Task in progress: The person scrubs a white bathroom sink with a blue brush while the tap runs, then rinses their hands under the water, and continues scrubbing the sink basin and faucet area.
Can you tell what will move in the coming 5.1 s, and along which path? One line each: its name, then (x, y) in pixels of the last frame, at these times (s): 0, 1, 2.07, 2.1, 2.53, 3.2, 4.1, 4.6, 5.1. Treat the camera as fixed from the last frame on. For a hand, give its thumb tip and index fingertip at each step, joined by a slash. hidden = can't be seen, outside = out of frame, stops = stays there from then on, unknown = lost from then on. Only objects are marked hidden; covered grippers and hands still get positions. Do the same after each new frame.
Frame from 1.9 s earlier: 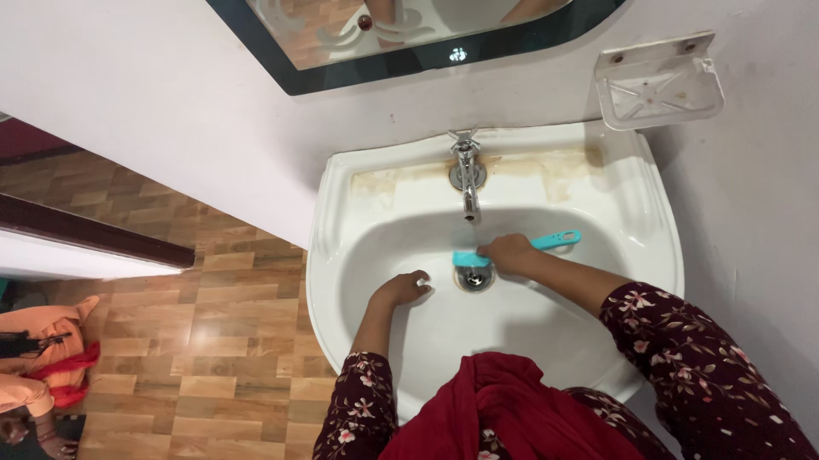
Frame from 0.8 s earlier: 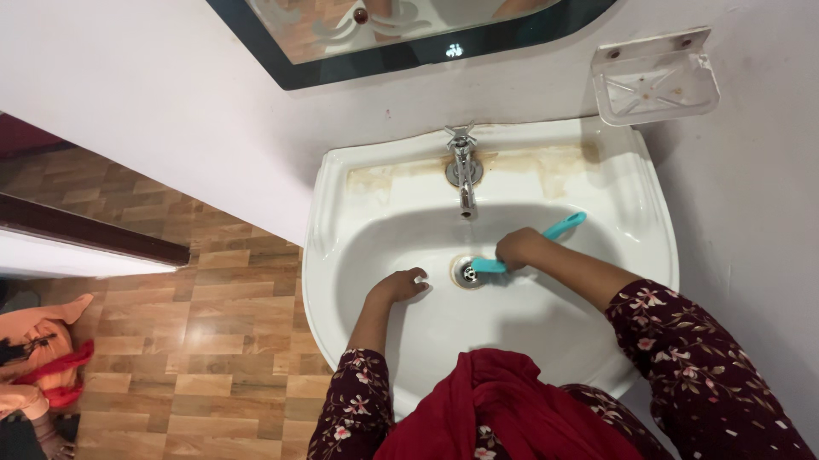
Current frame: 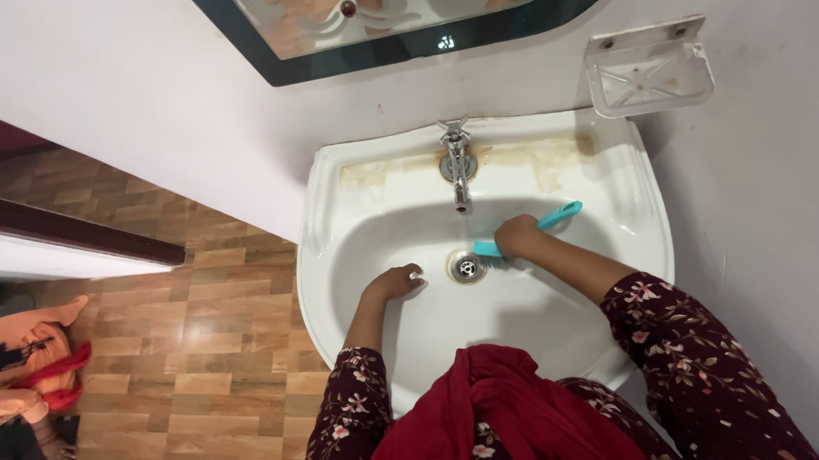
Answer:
blue scrub brush: (527, 233) (521, 233) (522, 254) (523, 255) (507, 262) (524, 241) (521, 244) (509, 249) (507, 239)
right hand: (513, 252)/(512, 247) (506, 249)/(506, 244) (510, 275)/(507, 273) (510, 276)/(507, 273) (496, 280)/(495, 279) (515, 268)/(514, 261) (511, 269)/(492, 268) (497, 276)/(477, 274) (488, 252)/(467, 243)

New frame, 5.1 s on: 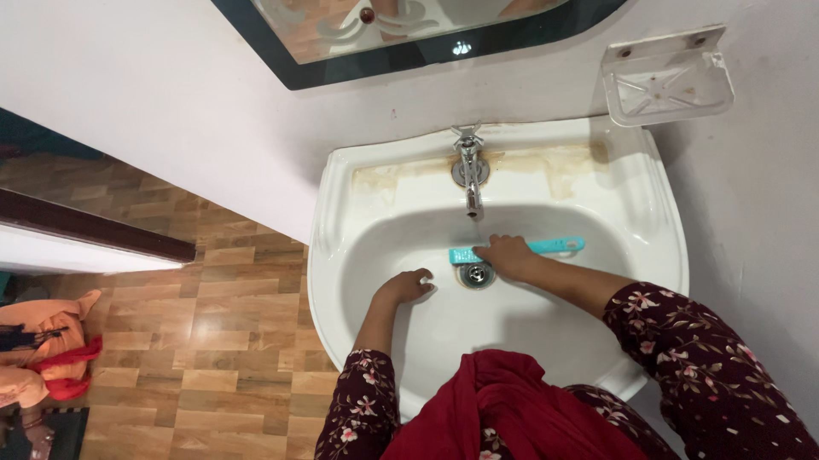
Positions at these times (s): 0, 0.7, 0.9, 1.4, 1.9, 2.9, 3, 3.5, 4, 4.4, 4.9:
blue scrub brush: (516, 249) (509, 256) (519, 259) (514, 261) (538, 247) (520, 246) (524, 248) (514, 250) (539, 230) (520, 272) (520, 263)
right hand: (497, 261)/(476, 251) (497, 267)/(470, 262) (504, 282)/(498, 275) (496, 270)/(474, 267) (525, 269)/(522, 263) (501, 262)/(487, 259) (512, 265)/(490, 265) (495, 261)/(472, 255) (520, 256)/(505, 243) (516, 298)/(495, 306) (507, 290)/(483, 286)

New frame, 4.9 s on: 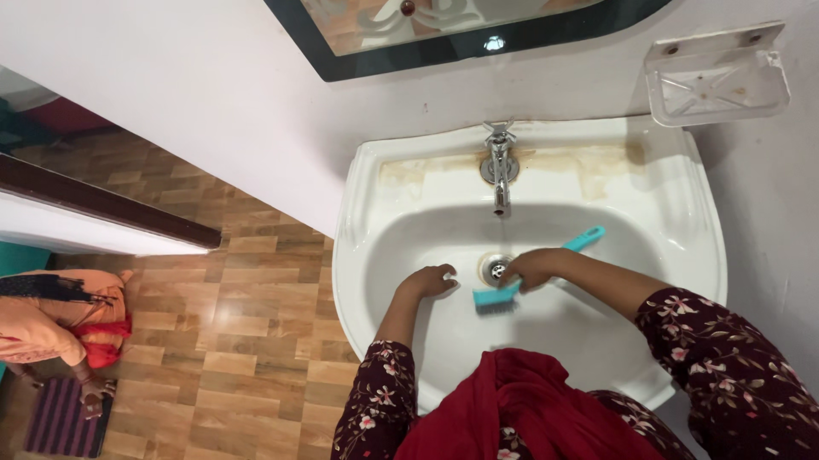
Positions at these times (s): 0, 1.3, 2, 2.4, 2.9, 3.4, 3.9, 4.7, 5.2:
blue scrub brush: (540, 268) (556, 250) (565, 240) (541, 264) (564, 236) (552, 270) (556, 248) (562, 249) (540, 272)
right hand: (526, 295)/(501, 289) (543, 278)/(521, 275) (543, 260)/(526, 247) (522, 287)/(501, 278) (534, 251)/(527, 246) (544, 302)/(520, 300) (542, 264)/(521, 264) (550, 274)/(542, 270) (530, 298)/(504, 297)

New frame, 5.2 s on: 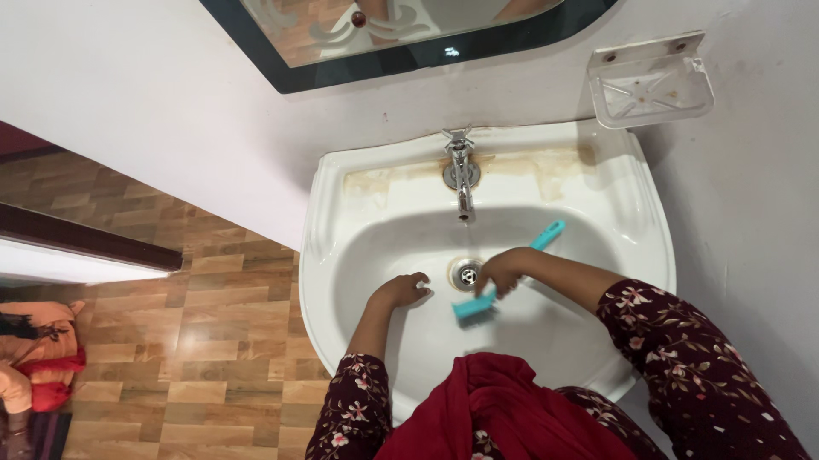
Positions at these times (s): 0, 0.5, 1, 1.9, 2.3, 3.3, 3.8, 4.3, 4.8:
blue scrub brush: (513, 271) (516, 250) (524, 249) (523, 261) stops
left hand: (428, 292)/(425, 281) (429, 290)/(427, 280) (428, 291)/(426, 280) (431, 289)/(431, 280) (431, 262)/(437, 255) (478, 159)/(480, 144) (472, 131)/(473, 137) (451, 180)/(448, 161) (409, 308)/(412, 303)
right hand: (505, 297)/(480, 298) (500, 272)/(474, 265) (506, 266)/(491, 257) (493, 277)/(498, 274) (495, 278)/(491, 267) (472, 224)/(467, 227) (466, 233)/(469, 243) (469, 224)/(471, 235) (439, 301)/(434, 304)

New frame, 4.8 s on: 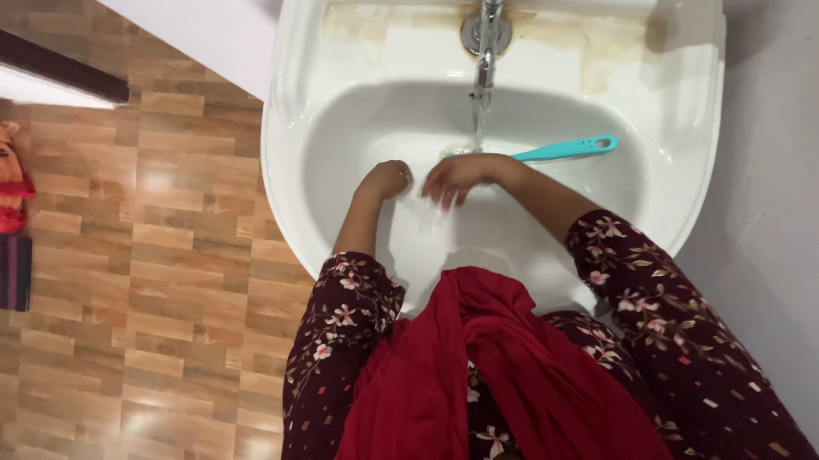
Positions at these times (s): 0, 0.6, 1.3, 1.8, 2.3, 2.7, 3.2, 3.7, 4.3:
left hand: (401, 181)/(405, 175) (371, 133)/(373, 132) (356, 120)/(357, 114) (355, 125)/(367, 125) (358, 126)/(368, 122) (358, 125)/(371, 124) (369, 135)/(376, 130) (416, 145)/(428, 143) (496, 102)/(506, 95)
right hand: (437, 176)/(431, 179) (438, 145)/(436, 154) (475, 100)/(465, 106) (413, 118)/(396, 132) (557, 195)/(583, 197) (487, 95)/(487, 109) (484, 93)/(478, 106) (504, 66)/(501, 72) (571, 4)/(560, 12)

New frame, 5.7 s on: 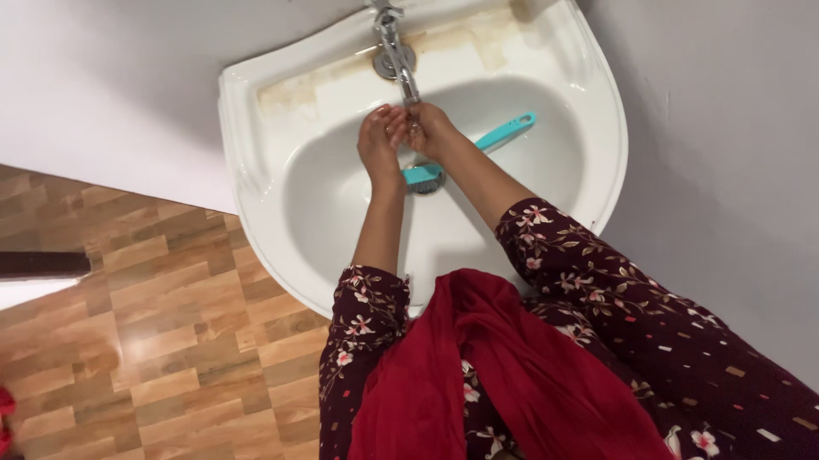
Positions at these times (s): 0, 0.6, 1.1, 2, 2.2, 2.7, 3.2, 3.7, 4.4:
left hand: (372, 120)/(385, 110) (344, 131)/(353, 121) (417, 128)/(424, 126) (353, 112)/(359, 102) (382, 128)/(392, 116) (382, 141)/(392, 121) (412, 119)/(425, 104) (438, 68)/(447, 55) (388, 141)/(396, 124)
right hand: (407, 107)/(401, 111) (380, 83)/(365, 86) (426, 119)/(424, 128) (457, 51)/(446, 57) (431, 105)/(422, 112) (435, 117)/(433, 121) (466, 103)/(463, 107) (490, 55)/(471, 49) (439, 109)/(438, 118)

